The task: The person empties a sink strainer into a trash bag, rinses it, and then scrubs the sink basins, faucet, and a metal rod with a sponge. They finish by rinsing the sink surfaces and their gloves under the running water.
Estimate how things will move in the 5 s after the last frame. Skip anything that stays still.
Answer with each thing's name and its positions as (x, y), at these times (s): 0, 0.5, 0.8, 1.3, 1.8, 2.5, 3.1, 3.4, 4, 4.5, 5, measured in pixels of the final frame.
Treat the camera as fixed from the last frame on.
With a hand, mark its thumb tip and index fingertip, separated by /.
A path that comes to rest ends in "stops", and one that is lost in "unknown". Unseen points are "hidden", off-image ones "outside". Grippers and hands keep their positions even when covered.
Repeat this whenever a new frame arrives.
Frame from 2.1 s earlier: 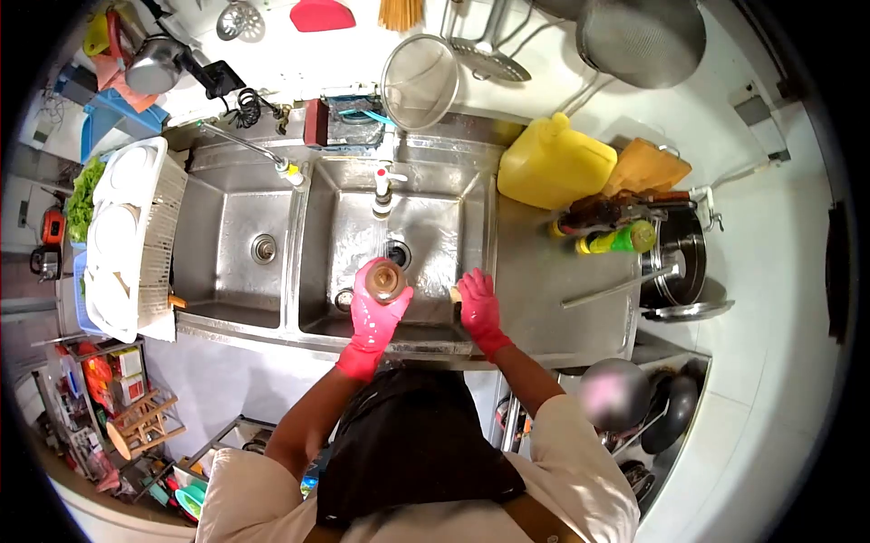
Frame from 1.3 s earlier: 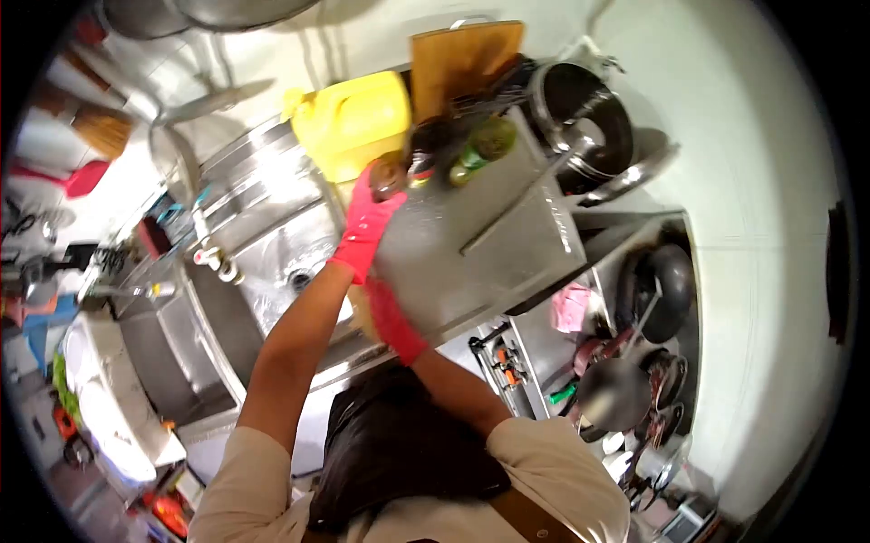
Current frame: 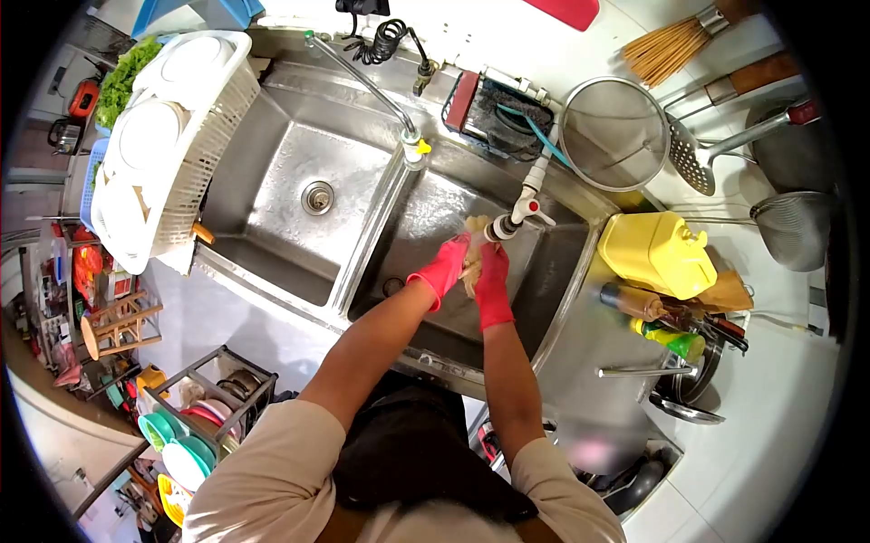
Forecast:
tan loofah sponge: (473, 250) (474, 215) (473, 260) (470, 327) (635, 399) (610, 341) (588, 299) (593, 220) (542, 188) (545, 186) (481, 242)
left hand: (468, 234)/(472, 240) (471, 215)/(475, 216) (488, 229)/(496, 233) (438, 275)/(430, 263) (475, 314)/(474, 308) (435, 311)/(435, 306) (406, 328)/(405, 321) (403, 331)/(405, 323) (401, 331)/(404, 322) (400, 328)/(403, 319) (396, 330)/(397, 323)
right hand: (488, 242)/(483, 236) (481, 222)/(479, 218) (490, 245)/(493, 240) (497, 315)/(499, 313) (632, 411)/(638, 402) (599, 357)/(617, 351) (576, 318)/(596, 298) (587, 241)/(603, 220) (529, 206)/(526, 190) (559, 172)/(558, 167) (493, 230)/(493, 221)

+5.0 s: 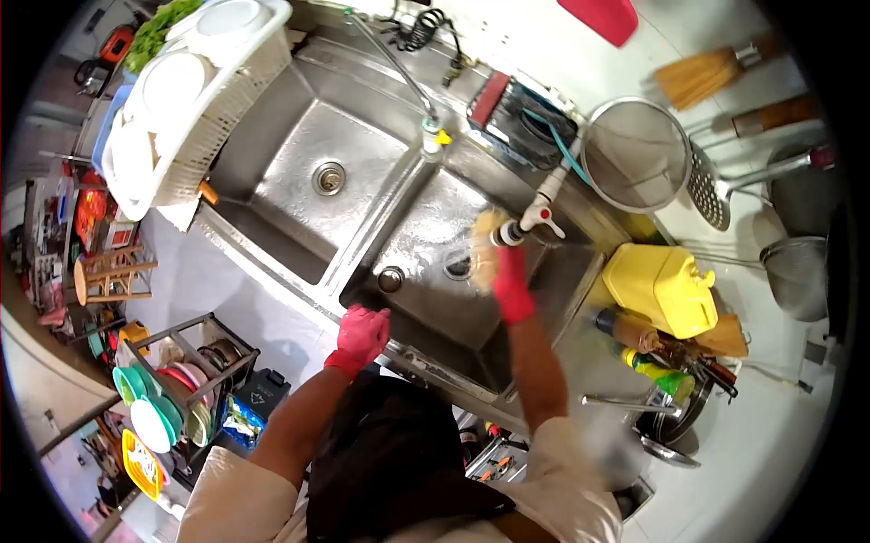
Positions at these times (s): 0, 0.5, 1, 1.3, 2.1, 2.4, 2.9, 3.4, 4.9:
tan loofah sponge: (485, 247) (443, 233) (437, 173) (433, 132) (338, 59) (323, 107) (277, 160) (247, 271) (343, 230)
left hand: (385, 321)/(387, 314) (384, 194)/(391, 191) (351, 138)/(356, 136) (284, 235)/(291, 229) (271, 257)/(276, 240) (271, 261)/(274, 240) (272, 263)/(272, 240) (221, 300)/(225, 294) (316, 276)/(309, 247)
right hand: (499, 237)/(501, 229) (445, 228)/(460, 227) (505, 171)/(516, 168) (433, 148)/(432, 130) (341, 57)/(343, 55) (328, 93)/(324, 93) (284, 143)/(281, 141) (246, 271)/(251, 269) (339, 233)/(344, 230)

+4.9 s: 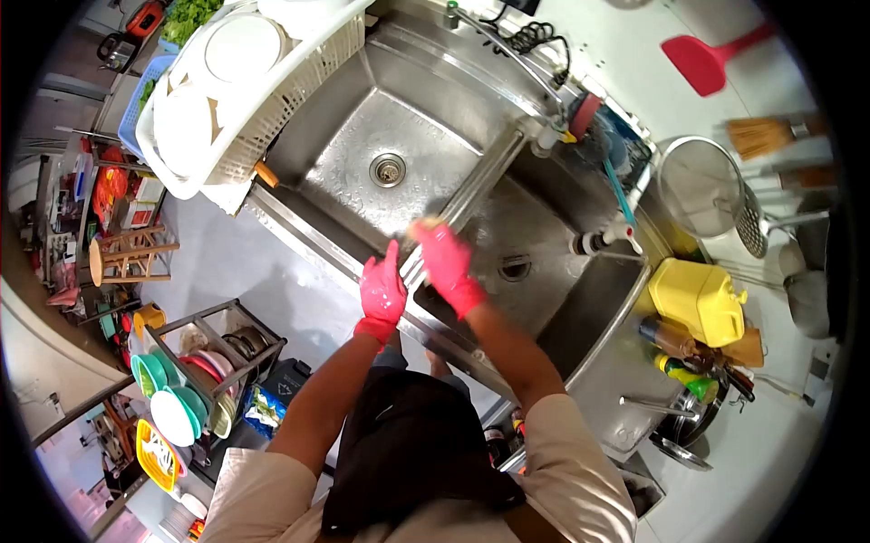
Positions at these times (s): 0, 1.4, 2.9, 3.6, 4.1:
tan loofah sponge: (424, 227) (496, 140) (548, 188) (538, 266) (529, 244)
left hand: (396, 272)/(394, 242) (420, 270)/(409, 245) stops
right hand: (422, 230)/(423, 226) (493, 135)/(499, 128) (583, 205)/(578, 205) (572, 246)/(562, 243) (552, 242)/(559, 234)

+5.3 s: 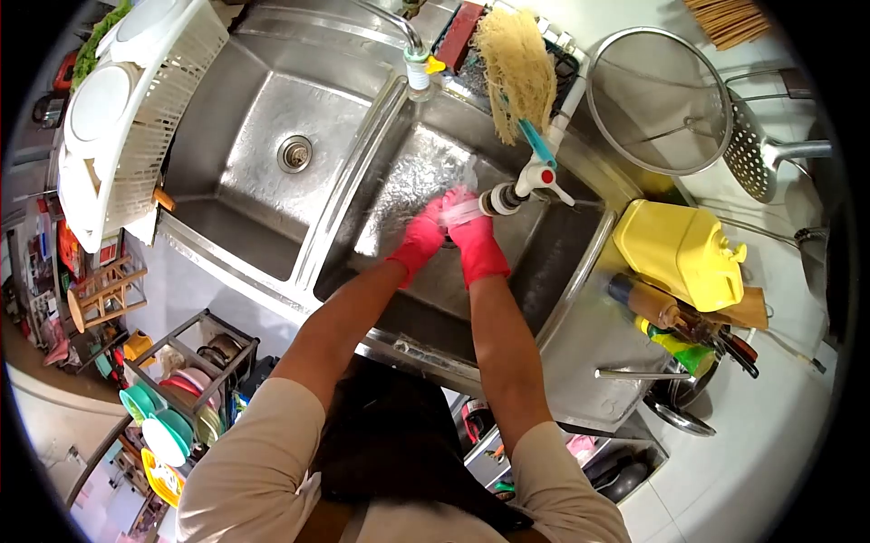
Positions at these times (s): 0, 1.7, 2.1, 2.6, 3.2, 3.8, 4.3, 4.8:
left hand: (444, 223)/(444, 203) (458, 211)/(472, 205) (444, 218)/(455, 222) (438, 229)/(436, 220) (448, 262)/(451, 252) (456, 264)/(494, 258) (412, 228)/(449, 223) (384, 233)/(421, 230)
right hand: (468, 192)/(456, 187) (455, 203)/(454, 204) (451, 234)/(450, 230) (721, 289)/(705, 268) (747, 256)/(726, 257) (495, 273)/(484, 260) (445, 288)/(447, 273) (563, 207)/(567, 207)

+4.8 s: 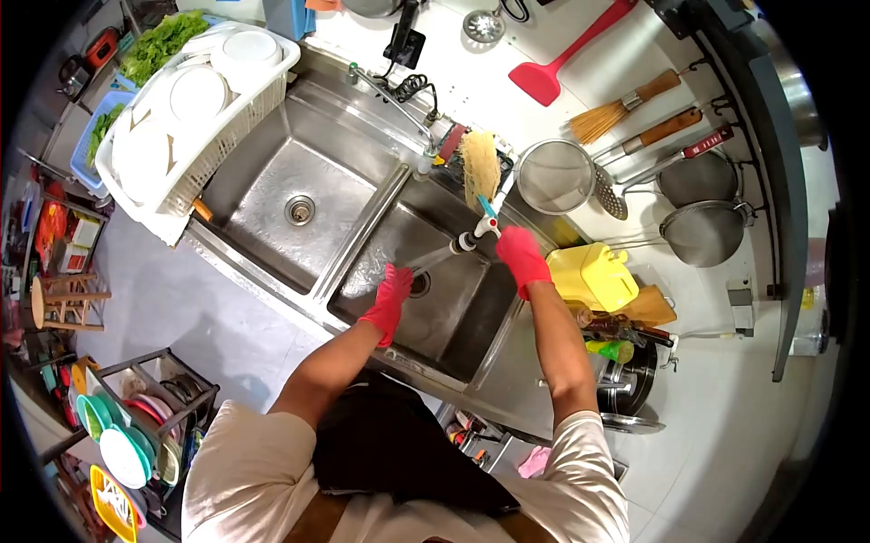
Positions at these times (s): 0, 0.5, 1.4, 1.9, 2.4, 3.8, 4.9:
left hand: (388, 264)/(409, 268) (416, 260)/(443, 265) (438, 308)/(439, 299) (420, 271)/(427, 270) (421, 259)/(430, 265) (433, 234)/(443, 244) (447, 243)/(451, 243)
right hand: (504, 242)/(506, 244) (450, 267)/(435, 269) (414, 275)/(400, 284) (429, 274)/(415, 270) (419, 275)/(430, 264) (432, 237)/(428, 239) (449, 241)/(430, 242)

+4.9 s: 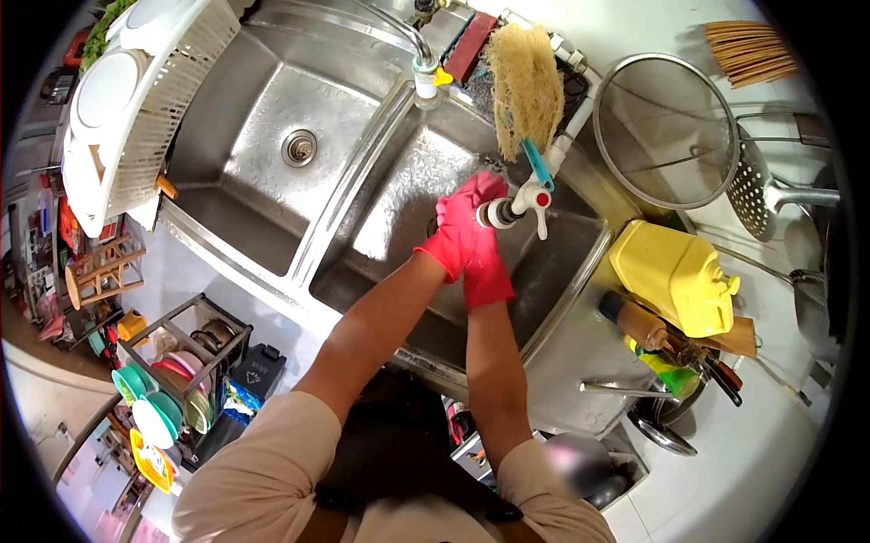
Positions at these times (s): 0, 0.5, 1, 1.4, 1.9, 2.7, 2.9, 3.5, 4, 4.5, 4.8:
left hand: (481, 196)/(489, 193) (481, 221)/(481, 204) (466, 196)/(468, 186) (470, 202)/(480, 197) (468, 194)/(486, 200) (456, 201)/(473, 200) (469, 216)/(461, 215) (467, 246)/(450, 257) (408, 291)/(420, 272) (399, 271)/(408, 262) (373, 276)/(385, 271)
right hand: (480, 197)/(453, 197) (448, 204)/(445, 203) (477, 192)/(470, 185) (464, 199)/(459, 196) (446, 216)/(446, 209) (463, 213)/(454, 201) (467, 252)/(457, 244) (544, 232)/(541, 236) (495, 345)/(489, 316) (516, 437)/(495, 410) (623, 428)/(620, 419)

